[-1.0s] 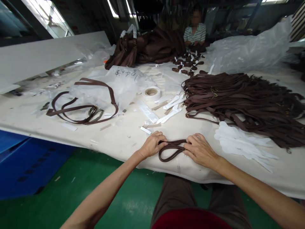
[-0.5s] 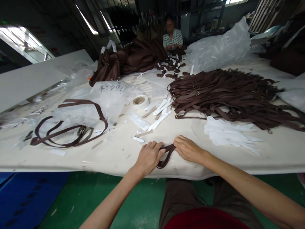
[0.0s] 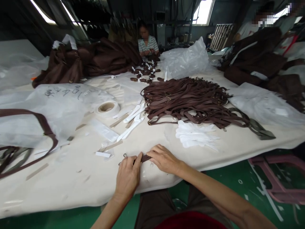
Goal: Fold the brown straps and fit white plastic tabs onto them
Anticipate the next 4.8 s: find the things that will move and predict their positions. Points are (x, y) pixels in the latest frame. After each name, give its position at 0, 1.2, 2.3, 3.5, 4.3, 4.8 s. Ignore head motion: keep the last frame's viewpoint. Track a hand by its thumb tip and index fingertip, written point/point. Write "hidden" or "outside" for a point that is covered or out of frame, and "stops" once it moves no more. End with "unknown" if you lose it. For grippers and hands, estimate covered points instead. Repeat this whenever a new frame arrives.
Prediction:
brown strap with metal buckle: (142, 158) (143, 153) (149, 153) (155, 155) (153, 154) (152, 155)
white plastic tab: hidden (185, 125) (149, 150) (154, 162) (151, 159) (151, 159)
left hand: (137, 163)/(141, 153) (139, 156)/(140, 155) (143, 161)/(146, 160) (149, 162)/(150, 154) (147, 162)/(150, 159) (146, 161)/(148, 158)
right hand: (150, 161)/(147, 159) (188, 124)/(189, 128) (149, 154)/(155, 154) (154, 161)/(157, 163) (151, 153)/(151, 158) (154, 155)/(152, 158)

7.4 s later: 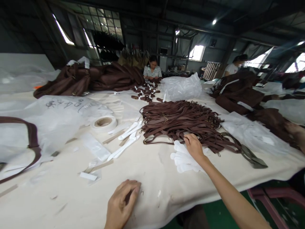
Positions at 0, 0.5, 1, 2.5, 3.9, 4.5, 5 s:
brown strap with metal buckle: hidden hidden (163, 141) (79, 130) (90, 133) (97, 143) (101, 127)
right hand: (186, 138)/(183, 137) (179, 118)/(174, 116) (175, 127)/(173, 131) (132, 123)/(128, 116) (65, 71)/(86, 85) (85, 69)/(99, 78) (82, 68)/(94, 76)

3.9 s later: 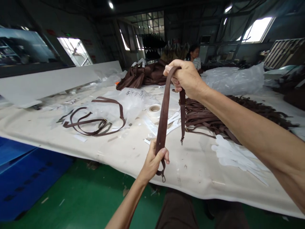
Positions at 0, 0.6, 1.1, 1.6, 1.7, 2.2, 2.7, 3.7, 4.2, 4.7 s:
brown strap with metal buckle: (165, 107) (168, 114) (169, 105) (192, 115) (196, 140) (199, 162) (197, 162) (189, 157) (177, 157) (177, 159)
left hand: (165, 147)/(164, 144) (155, 158)/(165, 156) (168, 152)/(171, 152) (165, 145)/(166, 148) (160, 150)/(162, 151) (170, 154)/(172, 155) (170, 155)/(172, 154) (173, 149)/(173, 152) (175, 151)/(174, 153) (173, 152)/(176, 152)
right hand: (161, 64)/(169, 73) (167, 62)/(174, 68) (168, 61)/(174, 66) (210, 93)/(212, 93) (230, 139)/(228, 135) (232, 180)/(232, 178) (225, 174)/(226, 170) (202, 171)/(204, 171) (187, 158)/(187, 161) (185, 164)/(187, 161)

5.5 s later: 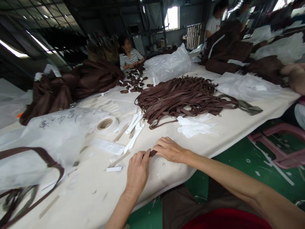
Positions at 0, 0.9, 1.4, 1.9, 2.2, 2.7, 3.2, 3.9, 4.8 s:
brown strap with metal buckle: (151, 154) (157, 153) (154, 149) (188, 158) (187, 170) (175, 166) (187, 167) (182, 161) (175, 166)
white plastic tab: hidden hidden (198, 115) (187, 164) (185, 176) (181, 178) (194, 186) (182, 168) (177, 167)
left hand: (148, 159)/(151, 151) (154, 158)/(152, 154) (150, 153)/(150, 152) (185, 168)/(187, 170) (185, 182)/(183, 175) (174, 175)/(171, 181) (185, 176)/(184, 174) (179, 168)/(176, 164) (175, 168)/(175, 166)
right hand: (158, 155)/(155, 152) (198, 133)/(198, 132) (198, 115)/(200, 117) (185, 160)/(189, 164) (186, 172)/(192, 178) (185, 184)/(187, 189) (199, 200)/(193, 188) (185, 166)/(188, 174) (174, 157)/(174, 161)

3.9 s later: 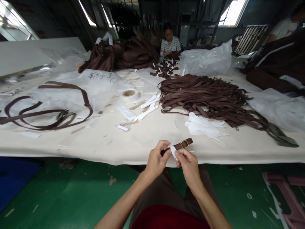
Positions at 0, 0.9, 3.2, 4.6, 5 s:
brown strap with metal buckle: (176, 147) (168, 148) hidden hidden hidden
brown strap with metal buckle: hidden hidden hidden (174, 92) (204, 92)
left hand: (171, 150)/(170, 147) (168, 149)/(169, 149) (162, 126)/(161, 132) unknown
right hand: (176, 151)/(177, 159) (171, 140)/(170, 144) (193, 94)/(192, 94) (228, 66)/(232, 71) (228, 127)/(199, 105)

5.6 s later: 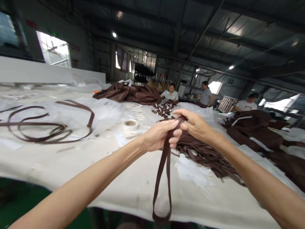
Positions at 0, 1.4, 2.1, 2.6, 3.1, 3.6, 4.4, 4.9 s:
brown strap with metal buckle: (167, 145) (141, 144) (161, 135) (147, 116) (122, 184) (148, 180) stops
left hand: (180, 123)/(185, 130) (101, 157)/(104, 156) (130, 166)/(133, 175) (143, 152)/(148, 156) (118, 188)/(118, 188) (125, 184)/(125, 180) (117, 187)/(123, 184) (123, 181)/(123, 183)
right hand: (181, 121)/(174, 118) (185, 120)/(182, 119) (173, 105)/(173, 105) (150, 94)/(148, 96) unknown

